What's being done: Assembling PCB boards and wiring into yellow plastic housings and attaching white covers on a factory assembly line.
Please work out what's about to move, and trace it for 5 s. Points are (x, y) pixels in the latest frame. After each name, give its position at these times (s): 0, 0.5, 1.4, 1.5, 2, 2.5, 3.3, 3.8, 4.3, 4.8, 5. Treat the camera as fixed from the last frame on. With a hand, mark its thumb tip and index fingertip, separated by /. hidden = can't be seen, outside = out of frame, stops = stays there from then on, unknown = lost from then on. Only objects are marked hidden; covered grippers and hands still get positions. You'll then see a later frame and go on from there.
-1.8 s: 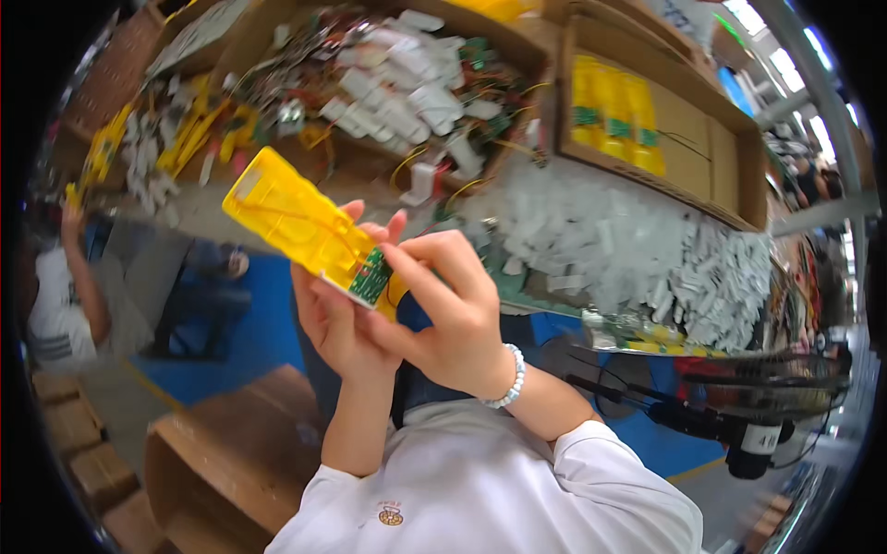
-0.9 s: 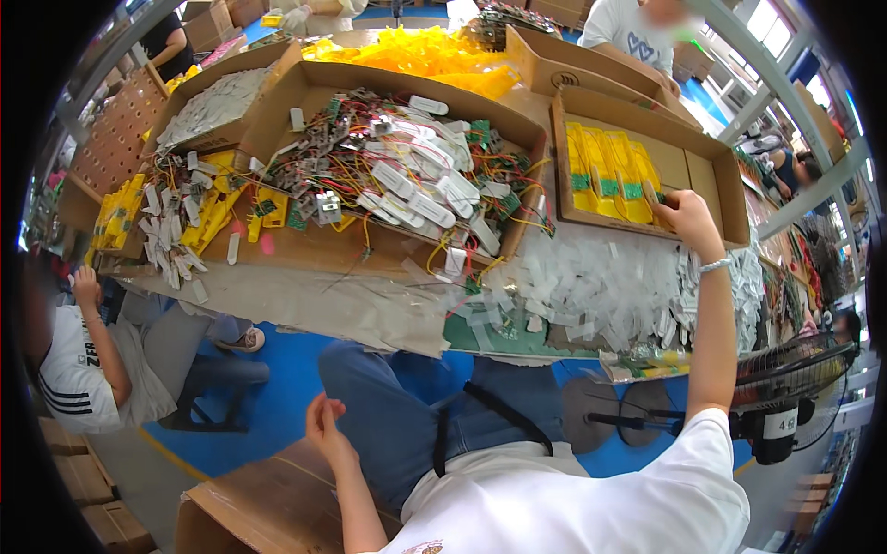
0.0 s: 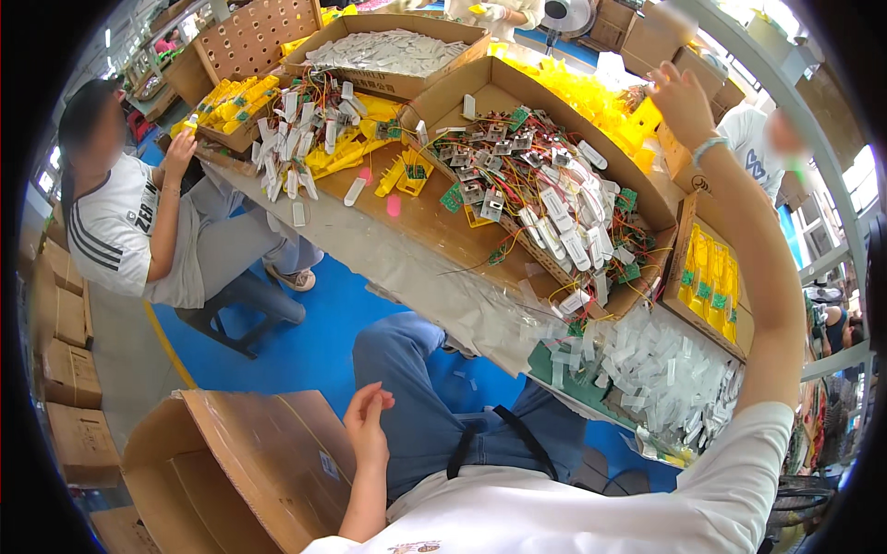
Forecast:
yellow plastic housing: (643, 122) (470, 410) (362, 401) (354, 389) (408, 396) (407, 386) (476, 328) (485, 327) (491, 339) (477, 339) (476, 341)
green circuit board with wires and white module: hidden hidden (522, 48) (535, 52) (532, 402) (514, 386) (492, 369) (495, 362) (501, 381) (489, 381) (488, 383)
left hand: (374, 394)/(377, 386) (467, 443)/(502, 364) (398, 408)/(363, 338) (402, 394)/(359, 321) (518, 421)/(450, 332) (498, 401)/(431, 331) (418, 288)/(494, 276) (442, 299)/(484, 285) (471, 359)/(452, 305) (470, 377)/(471, 318) (470, 376)/(469, 320)
right hand: (665, 99)/(656, 90) (489, 384)/(467, 388) (537, 48)/(529, 43) (558, 51)/(545, 32) (561, 388)/(549, 355) (543, 375)/(528, 355) (517, 358)/(512, 347) (511, 351)/(510, 339) (520, 364)/(521, 352) (512, 365)/(510, 351) (512, 369)/(510, 350)

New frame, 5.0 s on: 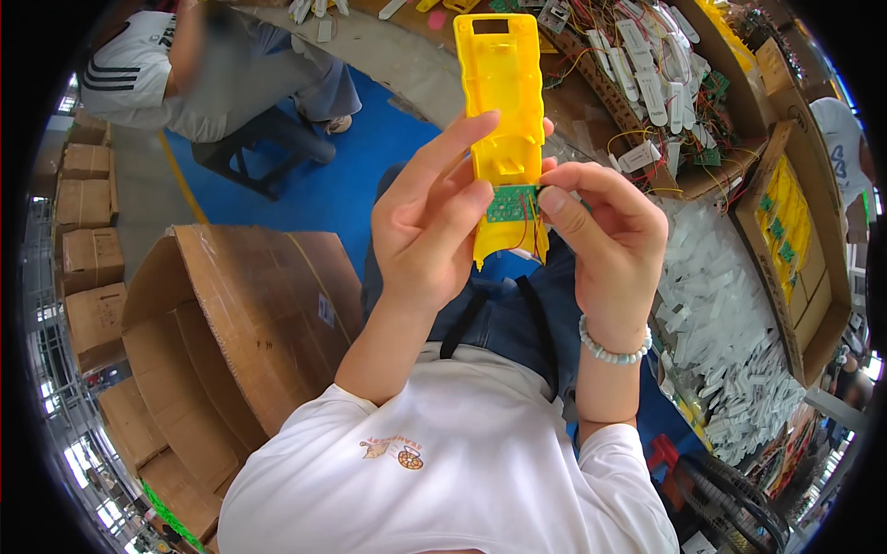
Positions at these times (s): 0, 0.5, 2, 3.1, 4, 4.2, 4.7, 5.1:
yellow plastic housing: (504, 138) (514, 144) (526, 128) (546, 200) (554, 240) (571, 253) (544, 225) (568, 236)
green circuit board with wires and white module: (511, 204) (515, 213) (526, 185) (526, 256) (518, 301) (529, 324) (510, 293) (521, 300)
left hand: (487, 186)/(498, 100) (479, 195)/(502, 107) (502, 167)/(507, 75) (522, 202)/(534, 141) (515, 246)/(537, 177) (523, 266)/(558, 203) (510, 247)/(527, 208) (518, 264)/(513, 200)
right hand: (549, 196)/(551, 170) (543, 202)/(552, 169) (567, 197)/(555, 167) (606, 150)/(633, 137) (604, 182)/(602, 149) (609, 192)/(606, 167) (544, 211)/(529, 175) (581, 265)/(572, 192)

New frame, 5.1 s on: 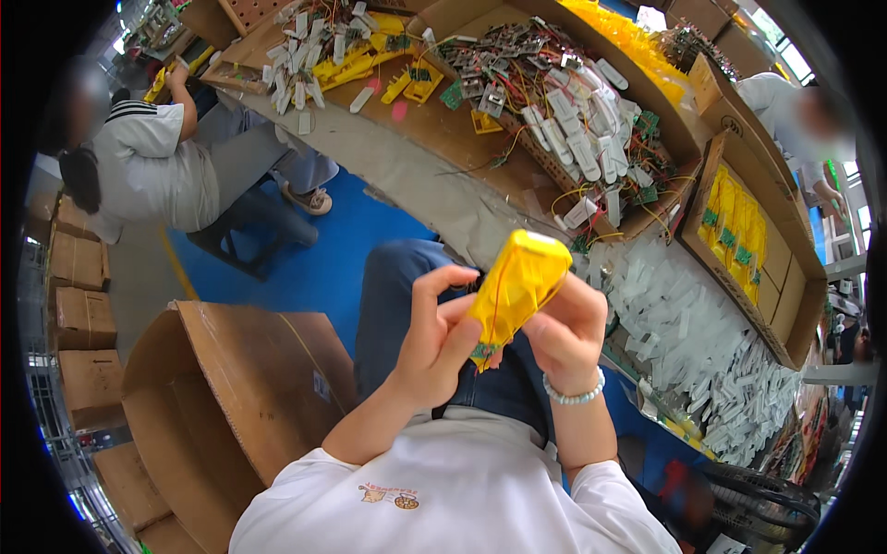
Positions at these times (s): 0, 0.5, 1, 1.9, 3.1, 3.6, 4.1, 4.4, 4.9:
yellow plastic housing: (517, 294) (440, 266) (384, 266) (410, 293) (280, 211) (400, 259) (465, 210) (473, 203) (479, 213)
green circuit board with wires and white module: (485, 352) (434, 317) (389, 299) (413, 310) (304, 255) (429, 309) hidden hidden hidden
white oval cover: hidden hidden hidden hidden (385, 12) (478, 332) (486, 260) (481, 242) (486, 250)
left hand: (479, 323)/(470, 272) (405, 282)/(441, 248) (358, 268)/(387, 250) (394, 291)/(411, 285) (244, 227)/(283, 181) (361, 250)/(386, 169) (458, 201)/(461, 154) (455, 191)/(457, 150) (463, 206)/(461, 167)
right hand: (529, 315)/(515, 257) (585, 178)/(583, 150) (450, 93)/(442, 88) outside outside (504, 340)/(502, 291) (505, 260)/(502, 231) (494, 238)/(495, 215) (492, 243)/(497, 241)

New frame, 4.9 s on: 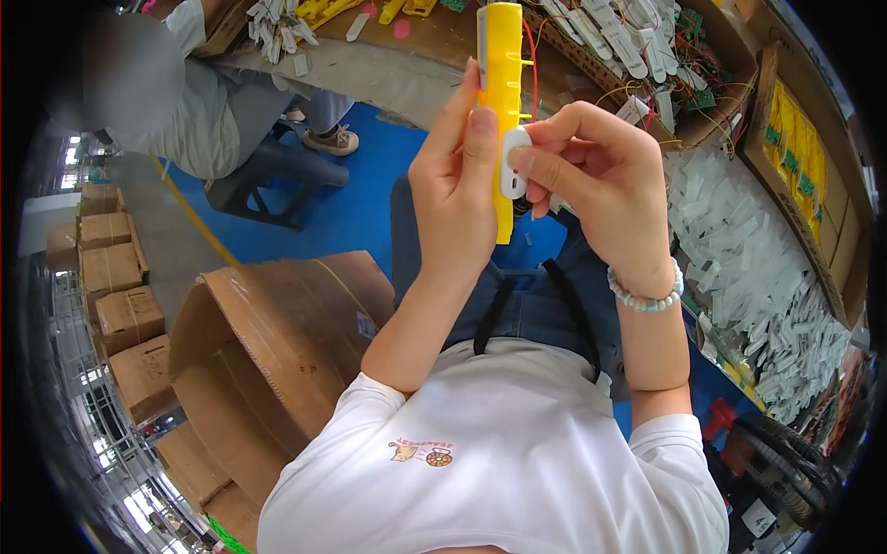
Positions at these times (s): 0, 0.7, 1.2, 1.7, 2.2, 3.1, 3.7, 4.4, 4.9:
yellow plastic housing: (503, 120) (461, 106) (490, 116) (494, 120) (463, 107) (804, 157) (825, 212) stops
green circuit board with wires and white module: hidden (492, 142) (492, 152) (495, 168) (513, 155) (797, 216) (824, 233) hidden hidden
white oval cover: (516, 163) (478, 134) (474, 146) (479, 156) (478, 161) (786, 203) hidden hidden hidden
left hand: (480, 113)/(474, 70) (440, 89)/(465, 66) (438, 104)/(498, 76) (447, 111)/(507, 88) (423, 133)/(453, 76) (621, 220)/(616, 144) (434, 210)/(435, 200) (374, 243)/(370, 231) (403, 170)/(402, 147)
right hand: (522, 153)/(529, 152) (517, 163)/(513, 131) (517, 174)/(516, 141) (523, 192)/(518, 161) (502, 195)/(540, 130) (780, 216)/(804, 216) (824, 239)/(833, 248) outside unknown

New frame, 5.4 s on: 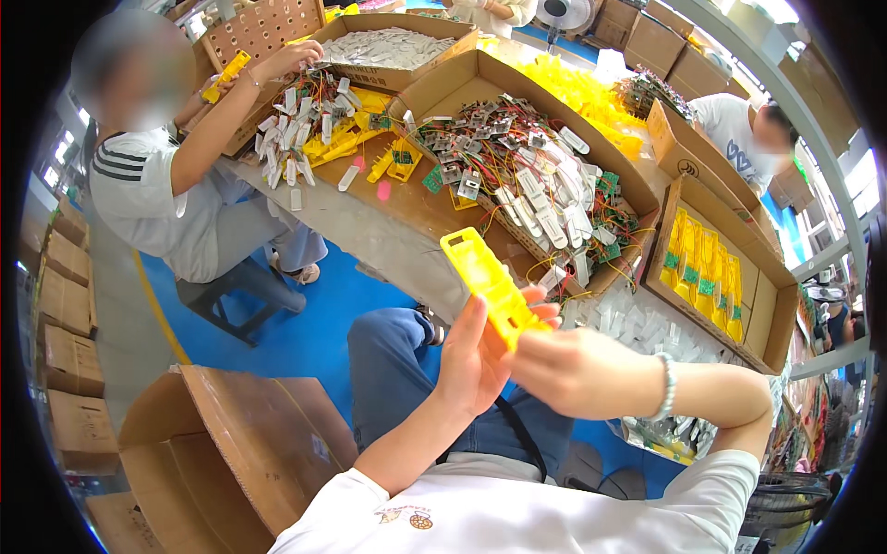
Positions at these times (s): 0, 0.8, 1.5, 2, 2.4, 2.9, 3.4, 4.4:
yellow plastic housing: (495, 291) (396, 332) (358, 264) (365, 255) (438, 276) (440, 277) (466, 274) (475, 276)
green circuit board with wires and white module: hidden (586, 75) (487, 289) (484, 278) (445, 325) (446, 328) (461, 317) (475, 324)
left hand: (474, 299)/(505, 272) (410, 344)/(414, 305) (458, 295)/(416, 247) (455, 281)/(400, 235) (393, 274)/(442, 258) (409, 308)/(408, 263) (435, 307)/(434, 261) (450, 310)/(448, 261)
right hand: (539, 376)/(530, 362) (600, 74)/(582, 67) (515, 284)/(508, 264) (516, 280)/(511, 262) (471, 320)/(465, 305) (467, 321)/(467, 310) (478, 312)/(483, 299) (497, 320)/(501, 304)

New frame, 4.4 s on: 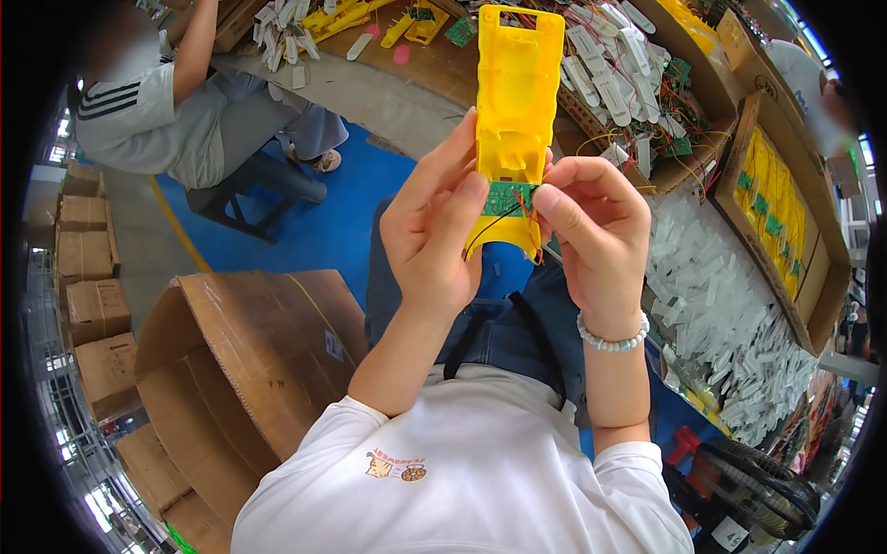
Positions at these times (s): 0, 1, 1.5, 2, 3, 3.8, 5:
yellow plastic housing: (513, 133) (539, 142) (501, 156) (536, 229) (532, 229) (365, 192) (276, 167)
green circuit board with wires and white module: (509, 199) (535, 193) (498, 203) (512, 284) (502, 291) (369, 235) (301, 190)
left hand: (474, 175)/(475, 111) (500, 167)/(492, 87) (492, 167)/(496, 108) (498, 224)/(541, 188) (487, 247)/(494, 231) (335, 204)/(374, 176) (241, 174)/(272, 127)
right hand: (541, 196)/(547, 176) (567, 237)/(569, 193) (607, 195)/(618, 176) (593, 174)/(584, 133) (552, 230)/(529, 193) outside (276, 130)/(251, 91)

